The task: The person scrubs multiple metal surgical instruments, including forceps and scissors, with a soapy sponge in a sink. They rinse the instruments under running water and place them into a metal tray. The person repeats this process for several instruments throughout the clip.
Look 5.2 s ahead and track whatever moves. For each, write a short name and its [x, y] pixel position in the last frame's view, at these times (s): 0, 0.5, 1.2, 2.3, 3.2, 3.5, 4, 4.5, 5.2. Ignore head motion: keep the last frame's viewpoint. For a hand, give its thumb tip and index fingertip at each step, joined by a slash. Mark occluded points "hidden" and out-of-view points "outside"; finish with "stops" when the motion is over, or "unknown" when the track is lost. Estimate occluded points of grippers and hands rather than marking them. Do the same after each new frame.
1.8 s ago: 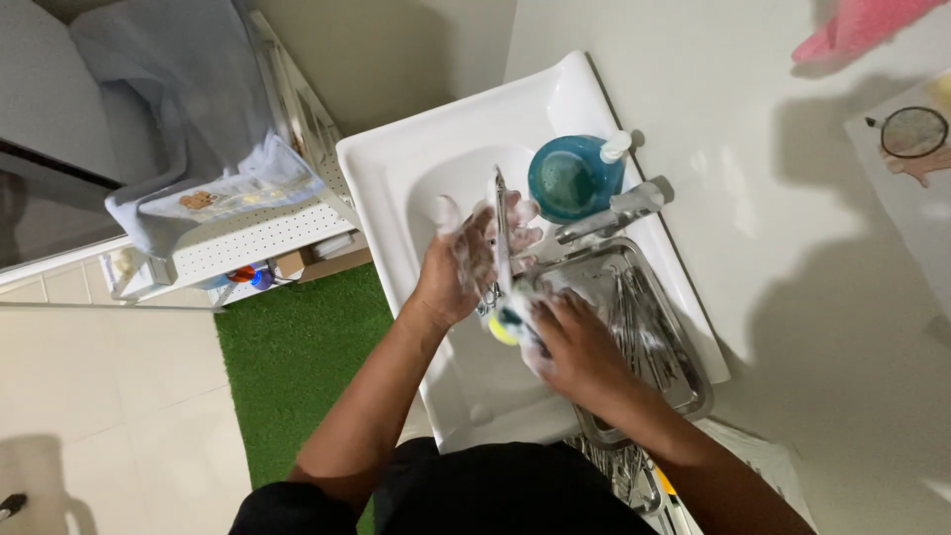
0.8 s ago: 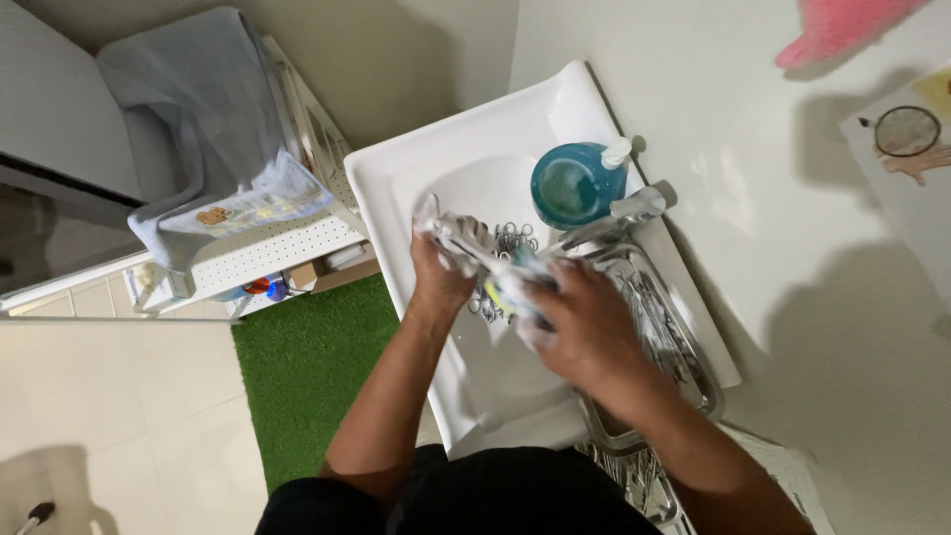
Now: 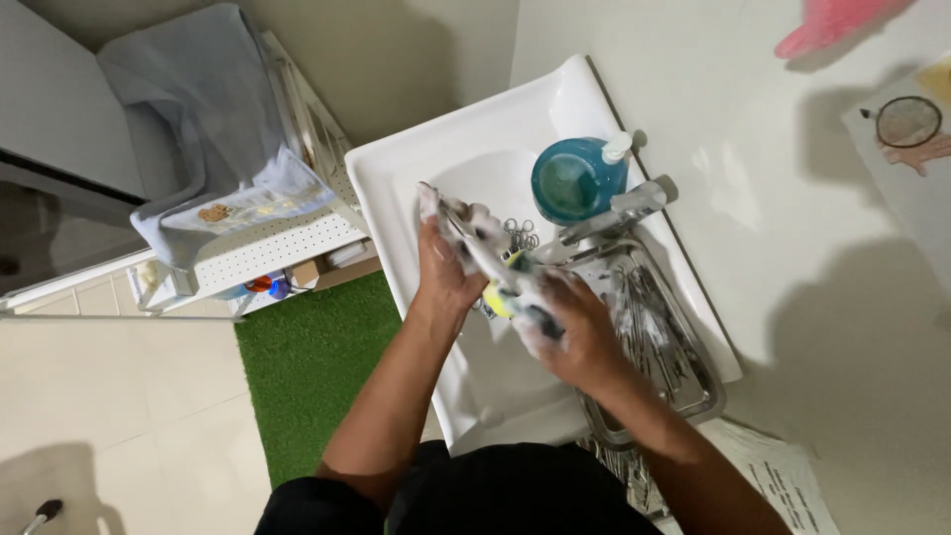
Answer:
yellow and green sponge: [519, 297] [508, 289] [517, 269] [525, 262] [519, 250] [536, 285] [510, 295] [517, 337] [611, 363]
long steel ring-handled forceps: [473, 242] [474, 243] [483, 221] [496, 216] [481, 228] [487, 254] [486, 304] [499, 275] [507, 265]
left hand: [429, 202]/[459, 211] [448, 196]/[488, 197] [473, 205]/[523, 184] [494, 210]/[539, 199] [477, 201]/[501, 197] [462, 225]/[482, 224] [489, 248]/[500, 276] [493, 234]/[496, 265] [496, 243]/[512, 251]
right hand: [523, 316]/[529, 266] [509, 306]/[509, 274] [520, 267]/[557, 227] [527, 270]/[534, 233] [519, 277]/[513, 244] [545, 333]/[538, 303] [539, 319]/[510, 317] [540, 371]/[514, 355] [621, 377]/[612, 351]

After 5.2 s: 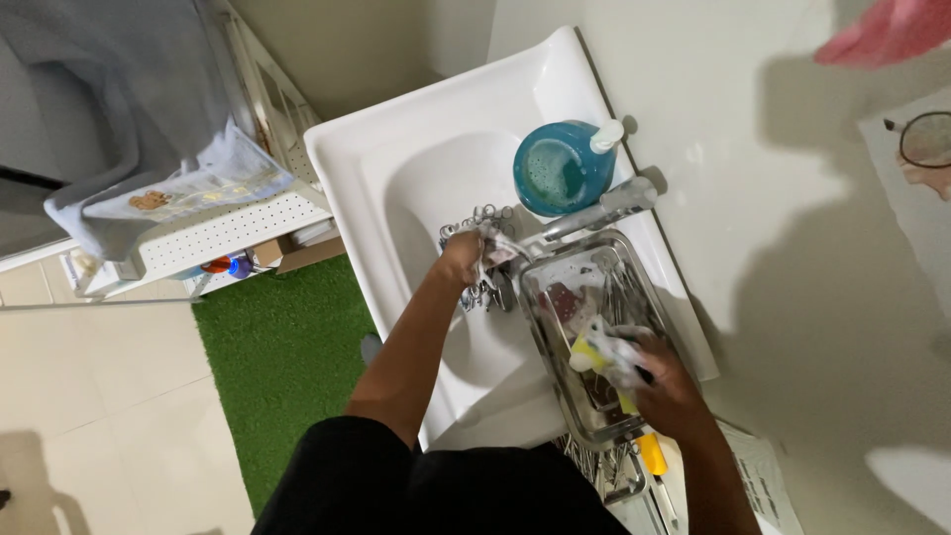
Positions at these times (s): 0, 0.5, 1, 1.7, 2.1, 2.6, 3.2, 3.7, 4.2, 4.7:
yellow and green sponge: [603, 361] [607, 356] [605, 357] [567, 296] [540, 266] [516, 239] [489, 227] [487, 222] [496, 229] [557, 305]
long steel ring-handled forceps: [493, 250] [495, 234] [500, 229] [499, 227] [499, 232] [475, 260] [469, 255] [463, 261] [455, 266] hidden
left hand: [482, 227]/[499, 235] [483, 224]/[491, 216] [499, 231]/[507, 224] [502, 228]/[508, 223] [466, 210]/[495, 215] [456, 230]/[481, 246] [464, 246]/[480, 253] [476, 253]/[486, 257] [450, 268]/[459, 275] [467, 270]/[458, 264]
right hand: [613, 376]/[604, 348] [616, 370]/[610, 351] [610, 369]/[610, 347] [589, 280]/[563, 281] [561, 278]/[537, 251] [528, 239]/[513, 222] [486, 242]/[497, 222] [475, 241]/[476, 221] [494, 265]/[490, 233] [578, 303]/[579, 283]

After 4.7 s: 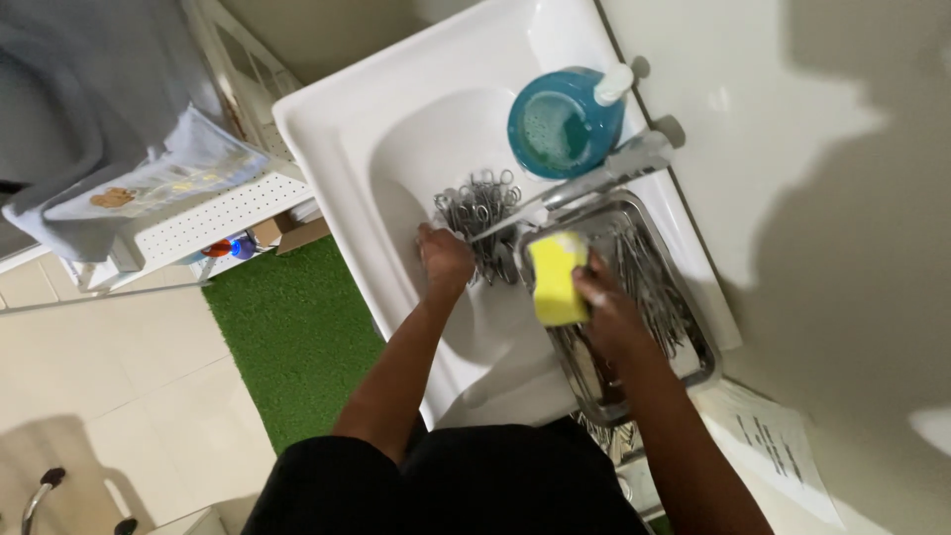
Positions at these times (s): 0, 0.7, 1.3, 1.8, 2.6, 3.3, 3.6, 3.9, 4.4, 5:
yellow and green sponge: [559, 278] [676, 268] [680, 294] [670, 294] [639, 292] [563, 233] [552, 244] [605, 246] [573, 267] [506, 249]
slim steel surgical scissors: hidden hidden [586, 280] [583, 274] [552, 260] [498, 267] [488, 272] [542, 284] [521, 280] [487, 292]
left hand: [466, 243]/[456, 238] [608, 280]/[591, 276] [627, 284]/[608, 270] [594, 280]/[592, 294] [570, 284]/[569, 270] [489, 249]/[489, 223] [488, 263]/[480, 226] [547, 297]/[545, 274] [530, 285]/[539, 295] [481, 310]/[491, 278]
right hand: [580, 275]/[582, 253] [704, 271]/[692, 244] [703, 293]/[700, 268] [682, 292]/[691, 271] [639, 294]/[652, 265] [558, 265]/[569, 200] [543, 271]/[567, 221] [590, 258]/[623, 217] [575, 292]/[580, 260] [516, 288]/[498, 284]

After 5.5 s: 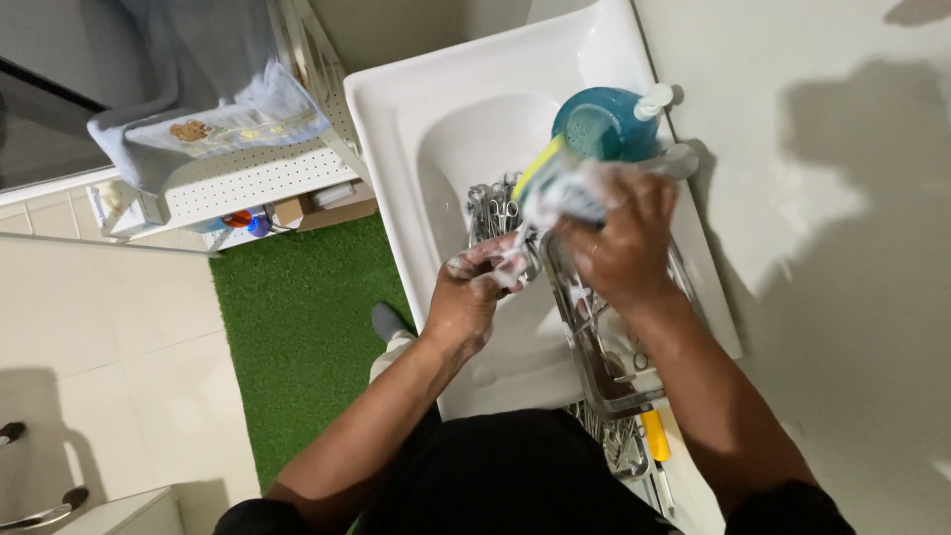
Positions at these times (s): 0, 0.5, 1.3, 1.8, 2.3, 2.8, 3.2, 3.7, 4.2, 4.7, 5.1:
yellow and green sponge: [557, 186] [592, 156] [570, 166] [607, 161] [602, 172] [549, 233] [589, 178] [546, 229] [575, 197] [558, 207] [638, 214]
slim steel surgical scissors: [519, 250] [527, 249] [525, 243] [529, 243] [534, 248] [516, 278] [540, 256] [526, 276] [532, 259] [527, 259] [528, 231]
left hand: [505, 286]/[517, 245] [529, 261]/[535, 243] [527, 255]/[534, 235] [527, 258]/[541, 239] [525, 279]/[543, 247] [527, 259]/[538, 247] [537, 273]/[549, 248] [506, 279]/[531, 248] [501, 288]/[519, 252] [513, 276]/[529, 249] [489, 254]/[503, 246]
right hand: [551, 228]/[539, 224] [580, 193]/[567, 177] [576, 196]/[564, 188] [593, 193]/[612, 165] [604, 192]/[619, 169] [569, 237]/[562, 228] [602, 210]/[584, 192] [570, 252]/[562, 226] [571, 254]/[560, 233] [576, 245]/[580, 221] [651, 230]/[647, 170]

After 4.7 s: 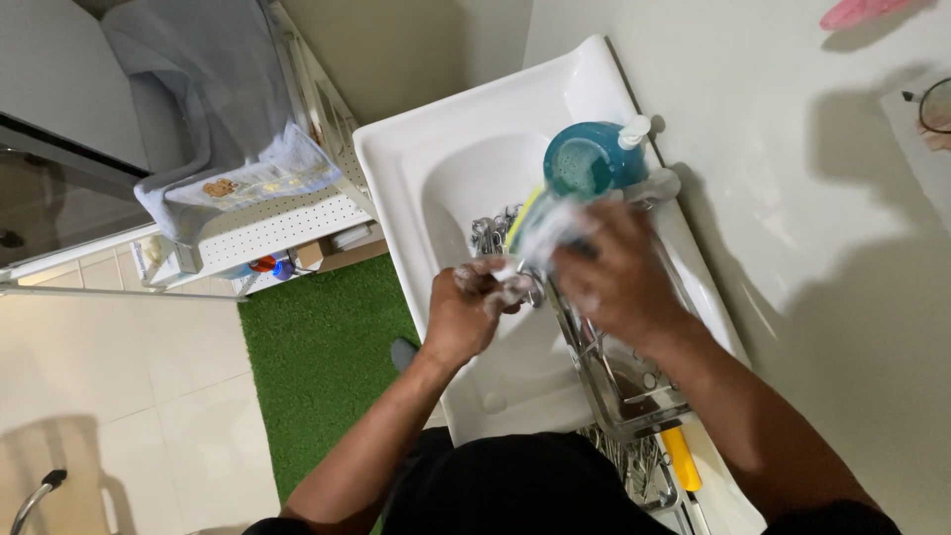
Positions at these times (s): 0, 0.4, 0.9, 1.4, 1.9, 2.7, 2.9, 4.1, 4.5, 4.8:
yellow and green sponge: [542, 227] [615, 229] [590, 274] [554, 309] [520, 324] [594, 195] [608, 192] [564, 242] [581, 246] [577, 245]
slim steel surgical scissors: [519, 278] [518, 251] [500, 240] [517, 251] [515, 265] [530, 261] [531, 258] [532, 281] [533, 291] [535, 293]
left hand: [506, 295]/[520, 268] [483, 275]/[496, 266] [486, 252]/[485, 229] [493, 255]/[502, 230] [496, 283]/[511, 260] [489, 299]/[503, 279] [505, 302]/[538, 282] [517, 312]/[542, 290] [493, 333]/[530, 298] [506, 329]/[520, 299]
right hand: [562, 262]/[563, 238] [628, 243]/[620, 187] [602, 283]/[602, 222] [563, 333]/[551, 270] [531, 348]/[517, 287] [580, 242]/[581, 226] [603, 215]/[607, 202] [573, 255]/[569, 215] [572, 261]/[565, 244] [580, 274]/[576, 244]

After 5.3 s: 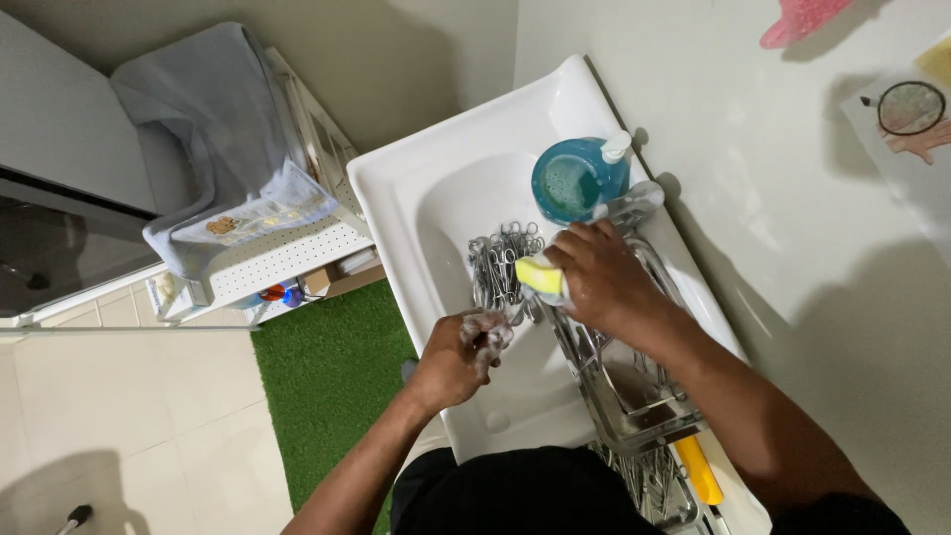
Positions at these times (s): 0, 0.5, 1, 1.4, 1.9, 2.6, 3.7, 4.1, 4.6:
yellow and green sponge: [544, 278] [580, 247] [557, 272] [580, 204] [557, 250] [522, 265] [494, 257] [530, 298] [514, 276]
slim steel surgical scissors: [513, 318] [521, 300] [499, 279] [512, 277] [508, 282] [487, 299] [449, 248] [444, 256] [441, 246]
left hand: [494, 349]/[503, 320] [499, 343]/[511, 321] [487, 305]/[493, 283] [500, 317]/[508, 287] [494, 317]/[505, 294] [485, 306]/[495, 279] [453, 258]/[464, 233] [400, 250]/[402, 211] [409, 236]/[411, 209]
right hand: [553, 306]/[548, 264] [541, 257]/[573, 226] [556, 291]/[554, 243] [566, 219]/[588, 187] [577, 238]/[573, 185] [548, 253]/[544, 214] [499, 301]/[495, 253] [546, 342]/[527, 294] [512, 316]/[509, 272]

